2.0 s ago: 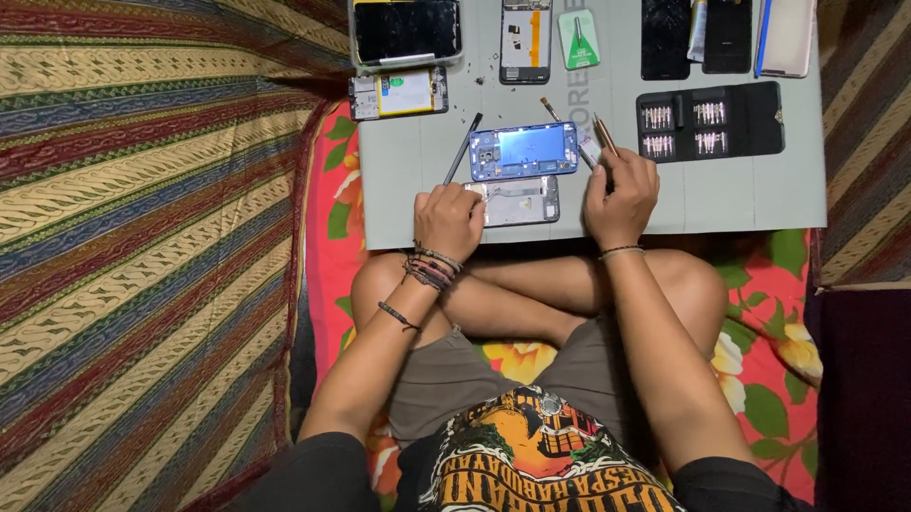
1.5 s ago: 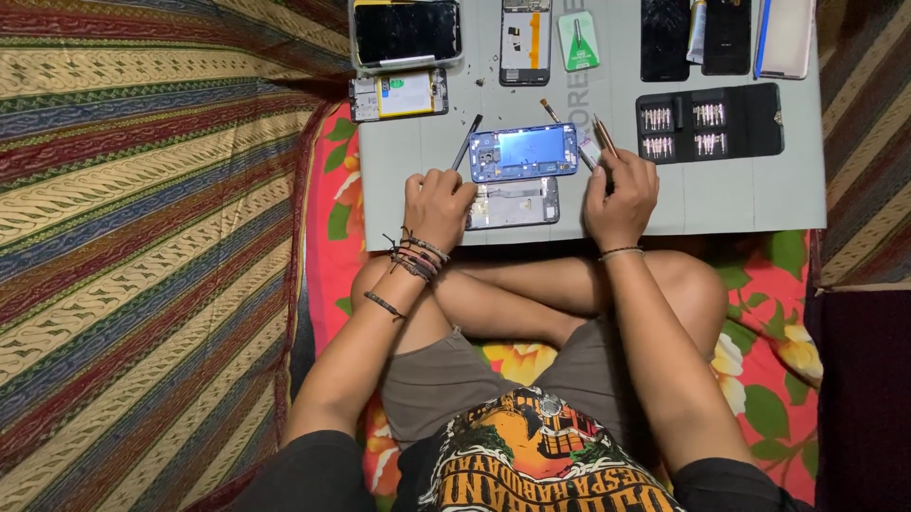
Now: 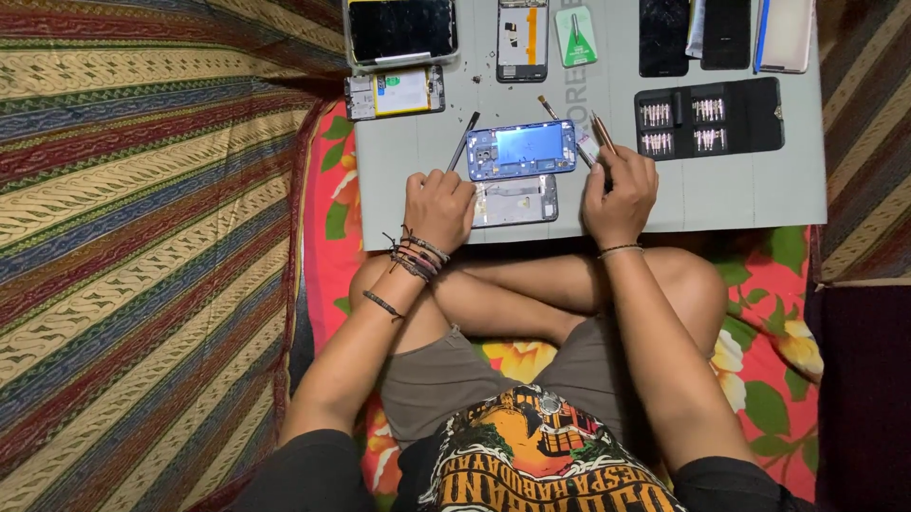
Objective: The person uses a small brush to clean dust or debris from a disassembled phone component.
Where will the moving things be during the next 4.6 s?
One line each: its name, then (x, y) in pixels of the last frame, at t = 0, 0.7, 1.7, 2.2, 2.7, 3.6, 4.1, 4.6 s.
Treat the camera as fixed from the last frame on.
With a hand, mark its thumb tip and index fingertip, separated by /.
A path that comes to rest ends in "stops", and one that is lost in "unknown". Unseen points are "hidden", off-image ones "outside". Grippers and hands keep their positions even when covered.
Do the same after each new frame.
thin metal tweezers: hidden (501, 167) (509, 163) (510, 162) (506, 164) (493, 202) (508, 167) (511, 164)
left hand: (472, 193)/(469, 194) (490, 166)/(489, 167) (498, 165)/(496, 165) (497, 163)/(495, 167) (494, 166)/(493, 172) (487, 212)/(482, 212) (502, 173)/(497, 168) (502, 170)/(498, 166)

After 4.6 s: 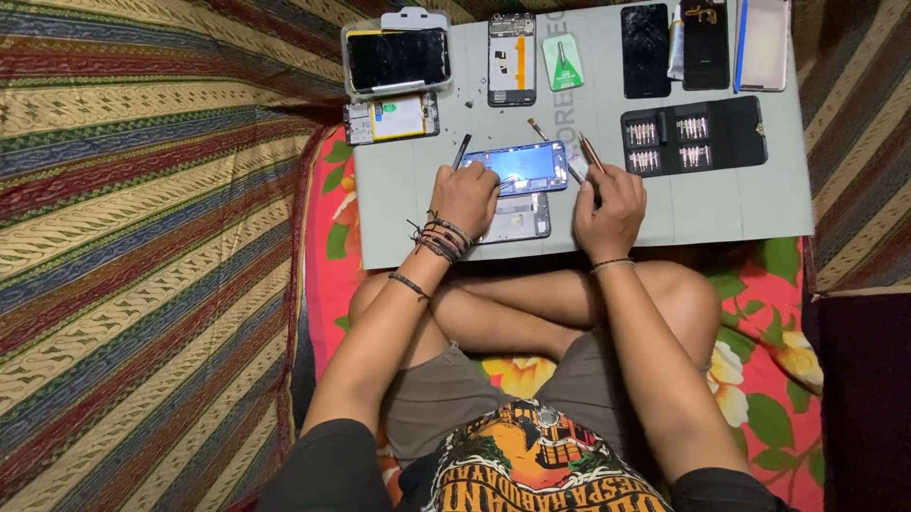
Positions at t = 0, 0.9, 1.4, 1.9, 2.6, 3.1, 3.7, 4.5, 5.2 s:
thin metal tweezers: (504, 183) (500, 181) (507, 184) (510, 184) (510, 183) (493, 213) (474, 241) (483, 212) (484, 212)
left hand: (496, 189)/(492, 185) (490, 181)/(487, 181) (501, 193)/(495, 190) (502, 196)/(496, 194) (499, 195)/(495, 195) (486, 218)/(481, 217) (478, 245)/(476, 238) (478, 223)/(475, 219) (478, 224)/(474, 219)

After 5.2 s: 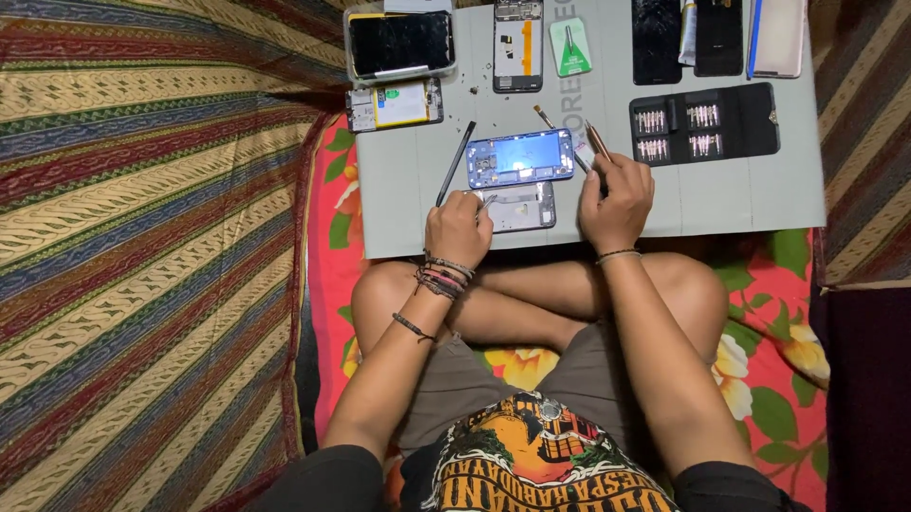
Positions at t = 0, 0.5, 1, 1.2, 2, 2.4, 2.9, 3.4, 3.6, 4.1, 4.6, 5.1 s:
thin metal tweezers: (488, 202) (488, 202) (498, 232) (493, 232) (507, 170) (499, 168) (506, 165) (508, 165) (508, 166) (508, 165) (502, 173) (510, 180)
left hand: (482, 214)/(478, 210) (481, 212)/(479, 209) (492, 238)/(490, 235) (493, 238)/(489, 231) (501, 180)/(498, 176) (489, 172)/(488, 171) (493, 155)/(495, 159) (492, 151)/(496, 157) (491, 151)/(494, 158) (493, 151)/(496, 157) (490, 179)/(496, 171) (500, 189)/(505, 184)

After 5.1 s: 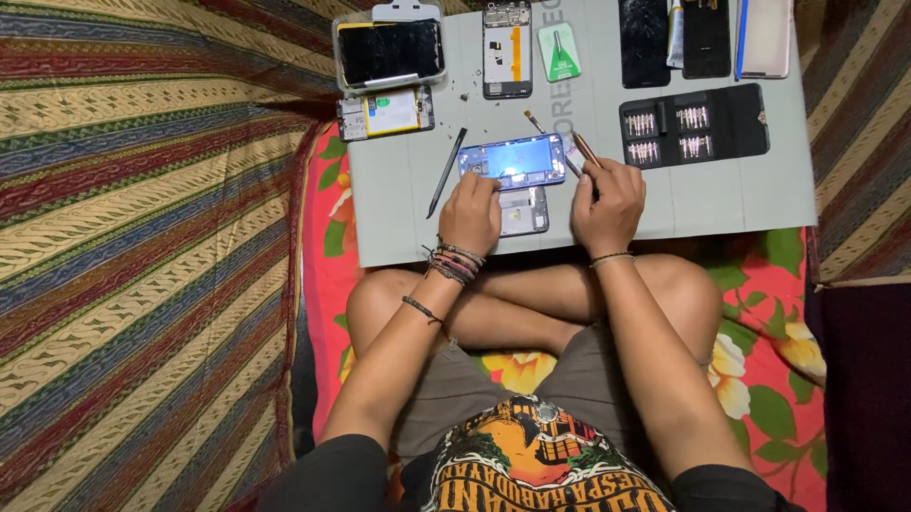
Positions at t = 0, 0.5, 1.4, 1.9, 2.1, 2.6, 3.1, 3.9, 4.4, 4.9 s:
thin metal tweezers: (501, 185) (505, 184) (507, 180) (507, 179) (504, 179) (489, 215) (488, 232) (512, 175) stops
left hand: (492, 195)/(496, 190) (496, 191)/(500, 187) (497, 190)/(500, 187) (495, 188)/(499, 185) (491, 188)/(497, 186) (480, 218)/(484, 217) (476, 242)/(479, 240) (504, 185)/(504, 179) stops

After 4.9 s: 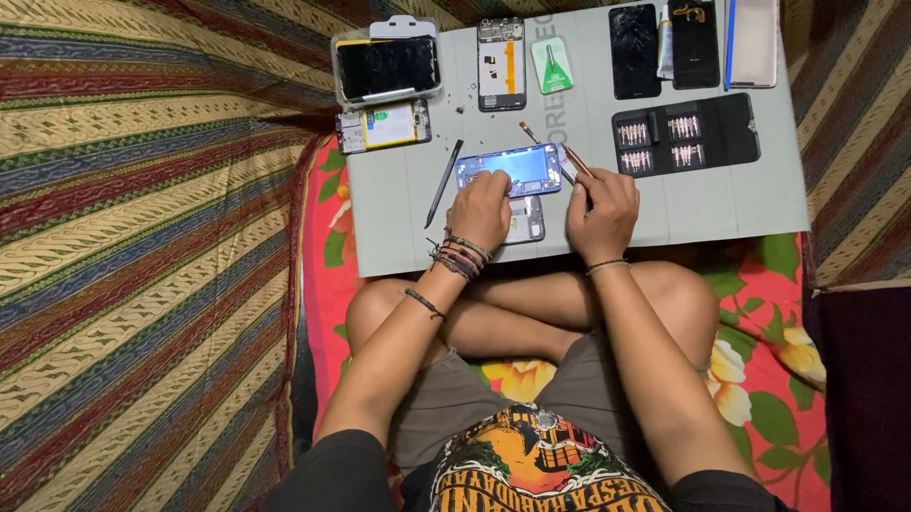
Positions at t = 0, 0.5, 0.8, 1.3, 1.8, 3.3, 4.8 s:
thin metal tweezers: (512, 186) (492, 198) (479, 244) (484, 247) (482, 206) (493, 190) (486, 194)
left hand: (503, 199)/(505, 192) (485, 205)/(487, 203) (471, 246)/(475, 242) (475, 254)/(476, 248) (483, 210)/(478, 202) (487, 198)/(489, 189) (480, 203)/(481, 195)

